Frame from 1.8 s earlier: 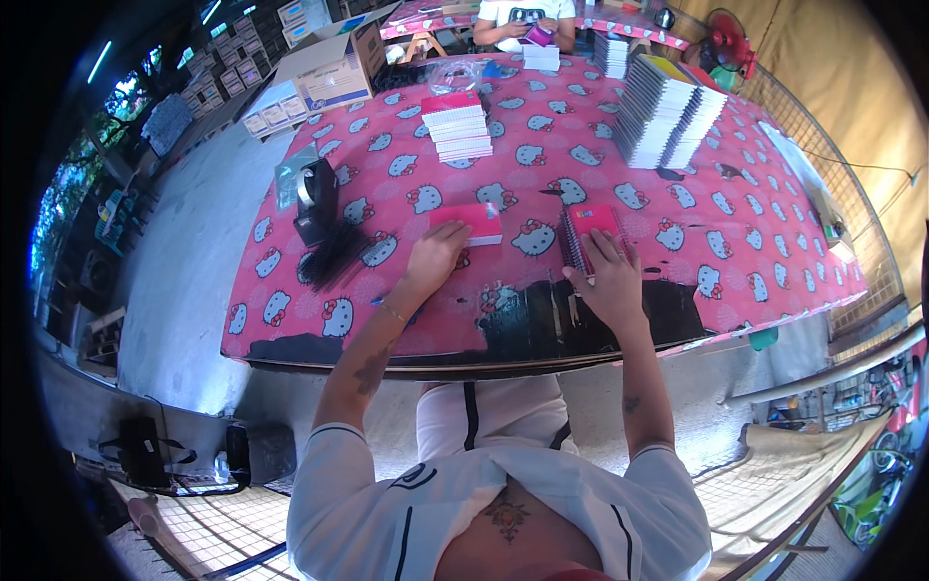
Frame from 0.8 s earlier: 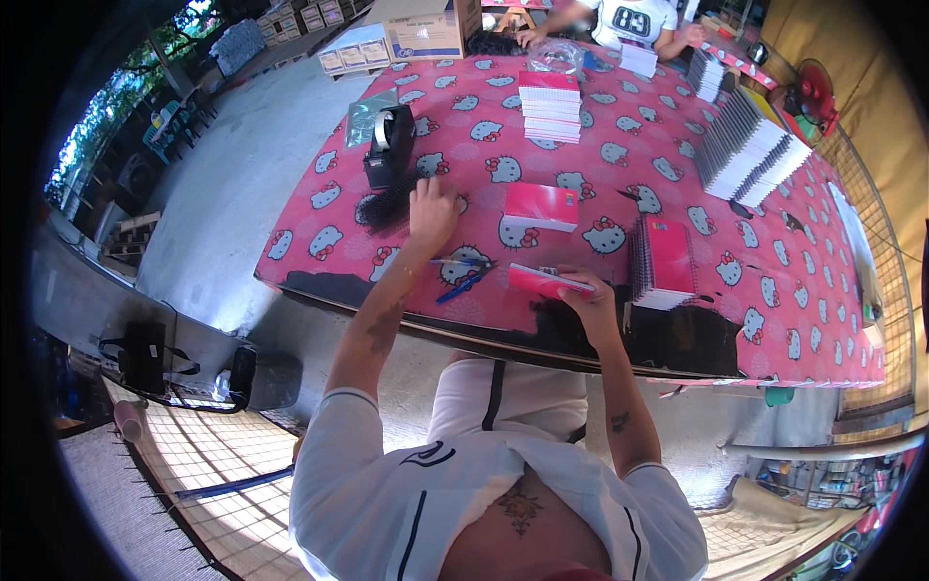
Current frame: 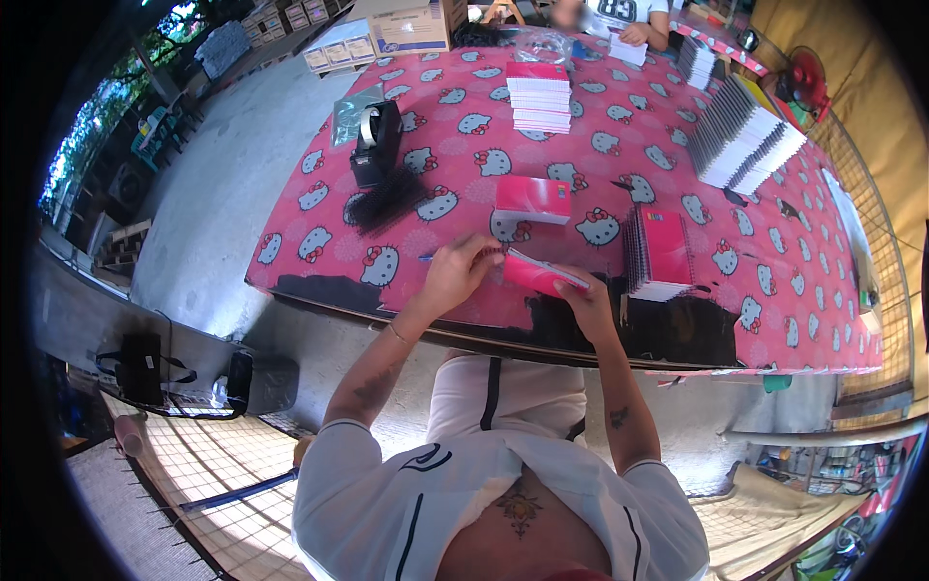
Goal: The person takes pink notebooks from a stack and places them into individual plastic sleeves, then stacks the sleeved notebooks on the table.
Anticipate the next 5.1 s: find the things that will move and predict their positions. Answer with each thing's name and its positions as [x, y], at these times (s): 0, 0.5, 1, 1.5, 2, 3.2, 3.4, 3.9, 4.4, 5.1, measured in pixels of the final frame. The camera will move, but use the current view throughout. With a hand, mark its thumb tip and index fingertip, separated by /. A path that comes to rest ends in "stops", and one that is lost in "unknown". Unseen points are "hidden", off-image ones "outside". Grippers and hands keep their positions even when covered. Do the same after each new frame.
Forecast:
pink notebook: [546, 276] [551, 281] [558, 291] [552, 291] [550, 292] [549, 291] [546, 292] [546, 298] [531, 290] [532, 288]
left hand: [497, 256]/[496, 243] [512, 261]/[517, 244] [507, 257]/[517, 256] [510, 272]/[513, 262] [511, 283]/[515, 265] [535, 308]/[530, 264] [533, 305]/[526, 255] [547, 331]/[537, 273] [561, 354]/[560, 295] [511, 290]/[520, 266]
right hand: [556, 283]/[553, 268] [567, 291]/[561, 275] [572, 301]/[565, 286] [570, 299]/[562, 284] [566, 301]/[561, 284] [556, 297]/[550, 279] [551, 302]/[546, 283] [544, 304]/[540, 282] [548, 303]/[544, 284] [547, 281]/[545, 265]

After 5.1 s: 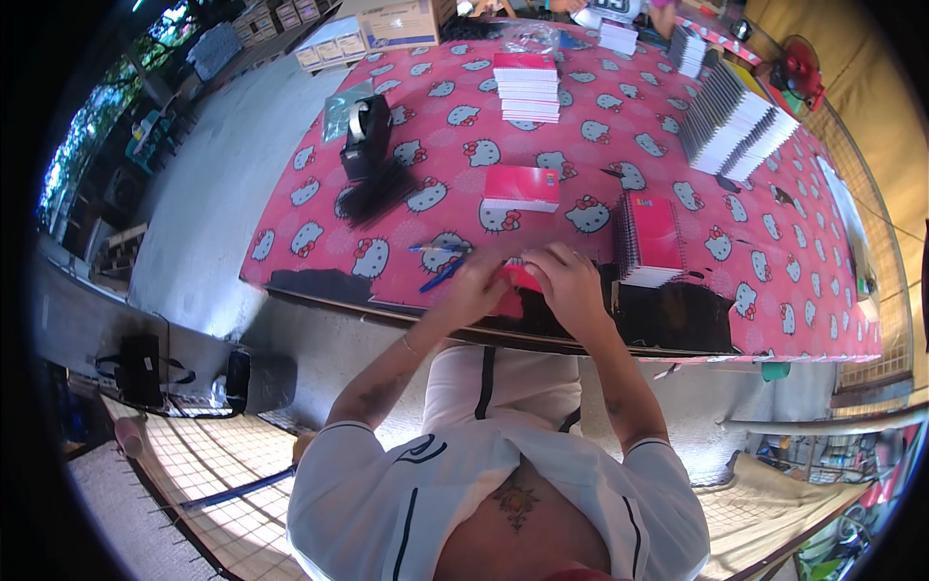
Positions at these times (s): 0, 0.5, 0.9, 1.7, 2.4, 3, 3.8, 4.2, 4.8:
pink notebook: [520, 276] [516, 278] [515, 279] [623, 219] [654, 230] stops
pink notebook: [521, 184] [521, 184] [521, 184] [521, 184] [521, 184] [546, 274] [539, 268] [537, 277] [536, 280]
blue-handled pliers: [446, 261] [498, 290] [496, 289] [430, 253] stops
left hand: [499, 279]/[507, 255] [481, 278]/[498, 281] [481, 276]/[498, 282] [596, 233]/[602, 201] [605, 225]/[602, 201] [508, 250]/[516, 233] [481, 257]/[483, 239] [487, 261]/[491, 245] [508, 272]/[505, 230]
right hand: [533, 269]/[531, 252] [523, 263]/[523, 248] [520, 261]/[520, 250] [687, 248]/[689, 232] [686, 256]/[693, 245] [557, 277]/[568, 249] [549, 273]/[546, 259] [548, 282]/[545, 266] [544, 287]/[540, 267]

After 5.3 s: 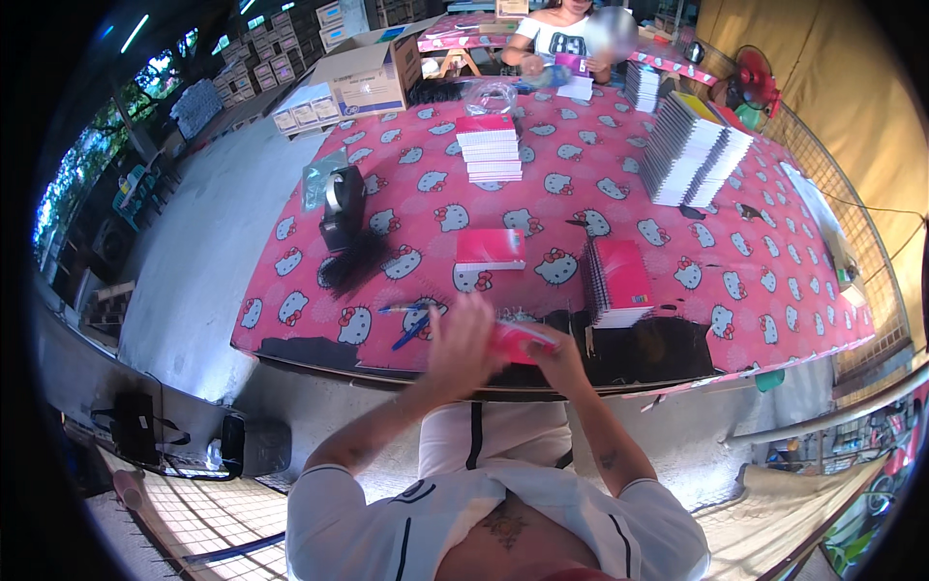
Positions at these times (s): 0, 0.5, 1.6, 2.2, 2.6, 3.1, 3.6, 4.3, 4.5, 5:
pink notebook: [518, 343] [525, 341] [504, 324] [528, 354] [504, 330] [505, 328] [509, 336] [624, 275] stops
pink notebook: [491, 247] [491, 247] [491, 247] [491, 247] [491, 247] [491, 247] [491, 247] [491, 247] [495, 245] [520, 319]
blue-handled pliers: [414, 320] [414, 320] [414, 320] [414, 320] [431, 313] [477, 345] [466, 330] [401, 315] stops
left hand: [507, 358]/[487, 306] [525, 375]/[508, 321] [543, 370]/[533, 320] [514, 322]/[509, 315] [450, 316]/[441, 285] [468, 333]/[485, 338] [479, 343]/[482, 320] [467, 288]/[465, 271] [490, 271]/[497, 253] [486, 296]/[488, 278]
right hand: [524, 339]/[520, 320] [524, 343]/[518, 320] [524, 340]/[518, 324] [543, 345]/[529, 305] [514, 327]/[518, 314] [509, 317]/[511, 308] [511, 320]/[513, 310] [648, 260]/[652, 256] [651, 259]/[661, 250] [534, 327]/[544, 302]

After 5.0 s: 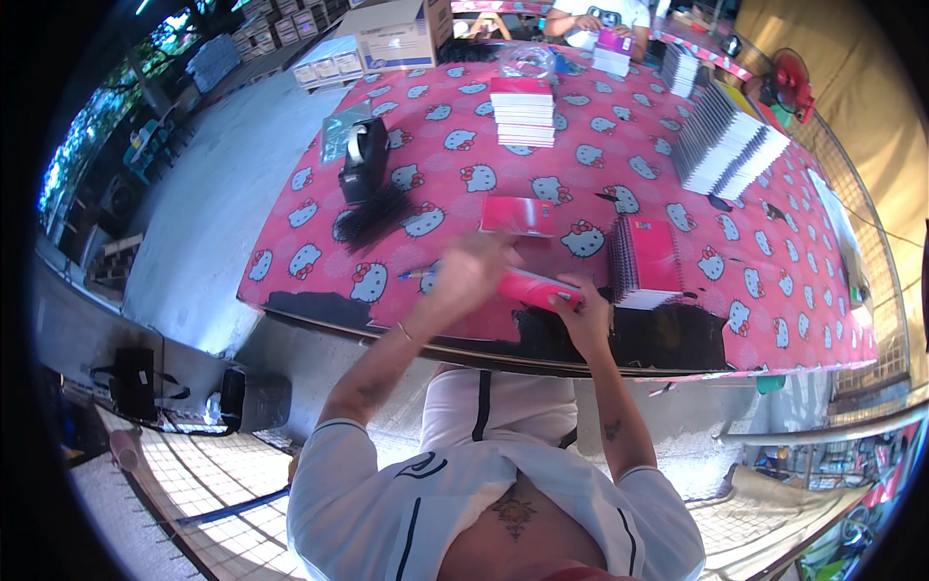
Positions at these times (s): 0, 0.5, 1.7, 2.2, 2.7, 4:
pink notebook: [539, 289] [539, 288] [537, 307] [541, 307] [536, 315] [537, 305]
left hand: [504, 262]/[507, 244] [425, 235]/[428, 223] [513, 301]/[510, 261] [526, 340]/[514, 285] [535, 354]/[518, 291] [552, 349]/[546, 292]
right hand: [551, 298]/[563, 273] [550, 297]/[546, 281] [549, 313]/[544, 296] [544, 306]/[542, 285] [540, 317]/[533, 296] [538, 320]/[534, 298]

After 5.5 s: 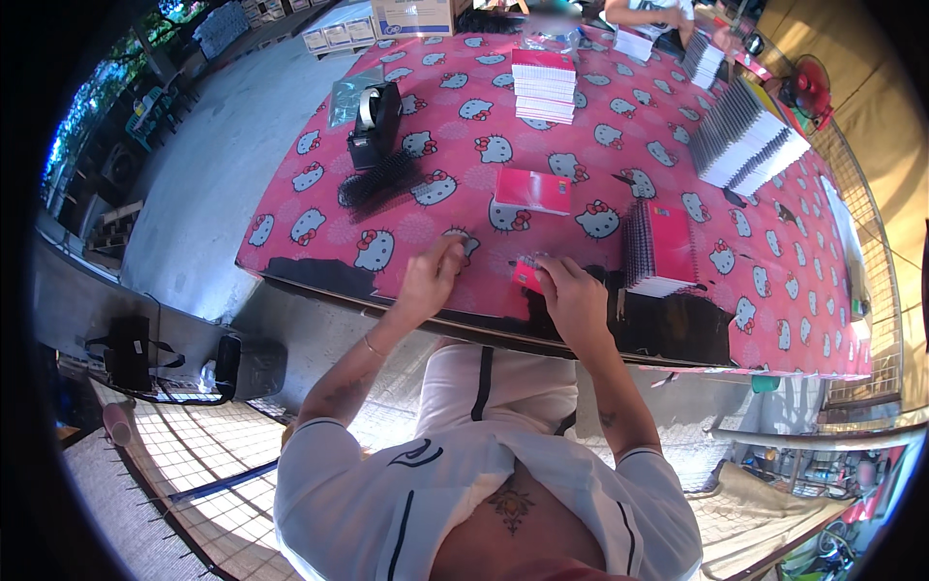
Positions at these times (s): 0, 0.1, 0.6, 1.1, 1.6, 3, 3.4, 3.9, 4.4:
pink notebook: [531, 276] [531, 277] [533, 277] [534, 274] [670, 205] [675, 240] stops
pink notebook: [533, 190] [533, 190] [533, 190] [533, 190] [533, 190] [533, 190] [533, 190] [533, 190] [555, 271]
blue-handled pliers: [453, 250] [497, 291] [508, 295] [458, 258] [449, 243] stops
left hand: [463, 260]/[461, 244] [482, 277]/[491, 275] [494, 280]/[511, 283] [465, 270]/[469, 242] [639, 220]/[642, 177] [601, 172]/[592, 154] [700, 204]/[664, 204] [601, 182]/[602, 160] [536, 266]/[546, 252]
right hand: [543, 273]/[542, 260] [543, 273]/[543, 260] [542, 268]/[544, 257] [541, 267]/[544, 260] [695, 276]/[698, 260] [684, 281]/[688, 273] [653, 286]/[655, 293] [667, 320]/[665, 313] [565, 281]/[578, 252]

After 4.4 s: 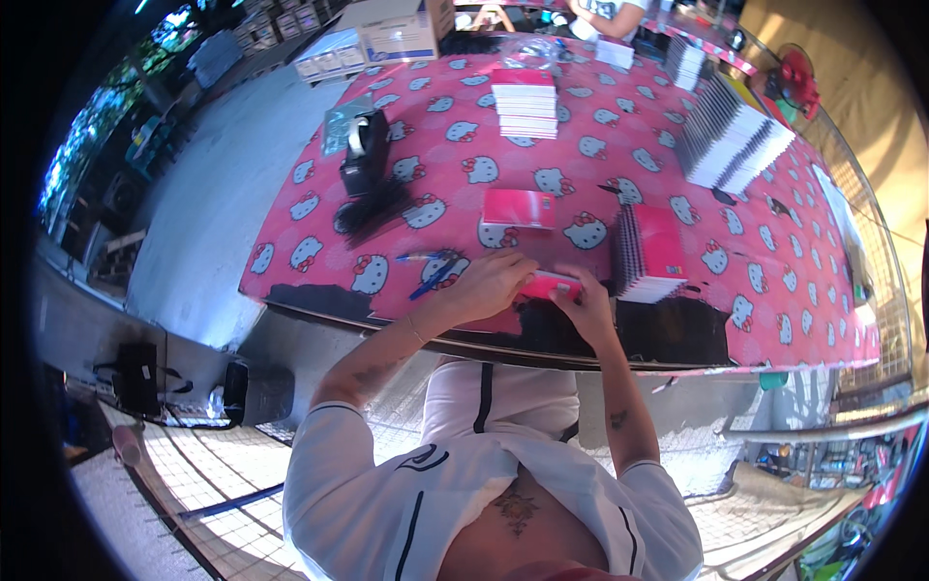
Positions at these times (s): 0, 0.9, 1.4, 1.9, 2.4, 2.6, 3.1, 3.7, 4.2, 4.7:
pink notebook: [544, 285] [534, 283] [534, 283] [533, 288] [534, 283] [512, 275] [527, 288] [523, 280] [521, 279] [529, 284]
left hand: [524, 281]/[533, 267] [394, 215]/[395, 205] [483, 272]/[484, 256] [489, 278]/[493, 258] [528, 308]/[517, 259] [571, 361]/[581, 309] [504, 274]/[506, 260] [575, 343]/[582, 326] [561, 334]/[573, 323] [492, 266]/[485, 257]
right hand: [555, 293]/[565, 264] [544, 292]/[541, 275] [545, 291]/[540, 274] [544, 294]/[539, 279] [538, 286]/[534, 264] [535, 283]/[527, 263] [539, 294]/[533, 273] [544, 292]/[530, 271] [537, 297]/[529, 267] [544, 293]/[539, 270]

